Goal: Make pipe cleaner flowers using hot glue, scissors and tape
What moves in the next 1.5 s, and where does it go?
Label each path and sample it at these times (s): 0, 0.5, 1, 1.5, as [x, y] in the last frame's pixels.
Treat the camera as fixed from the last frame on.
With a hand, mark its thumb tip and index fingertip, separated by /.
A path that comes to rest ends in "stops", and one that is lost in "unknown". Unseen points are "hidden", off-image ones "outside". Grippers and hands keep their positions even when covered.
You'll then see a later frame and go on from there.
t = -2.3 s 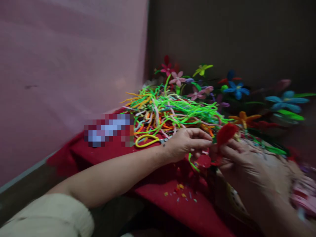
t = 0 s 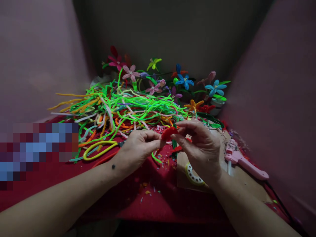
left hand: [166, 143]/[164, 149] [165, 147]/[161, 155] [165, 147]/[161, 154] [167, 140]/[162, 145]
right hand: [174, 136]/[177, 126] [175, 134]/[171, 134] [178, 132]/[174, 136] [181, 128]/[180, 118]

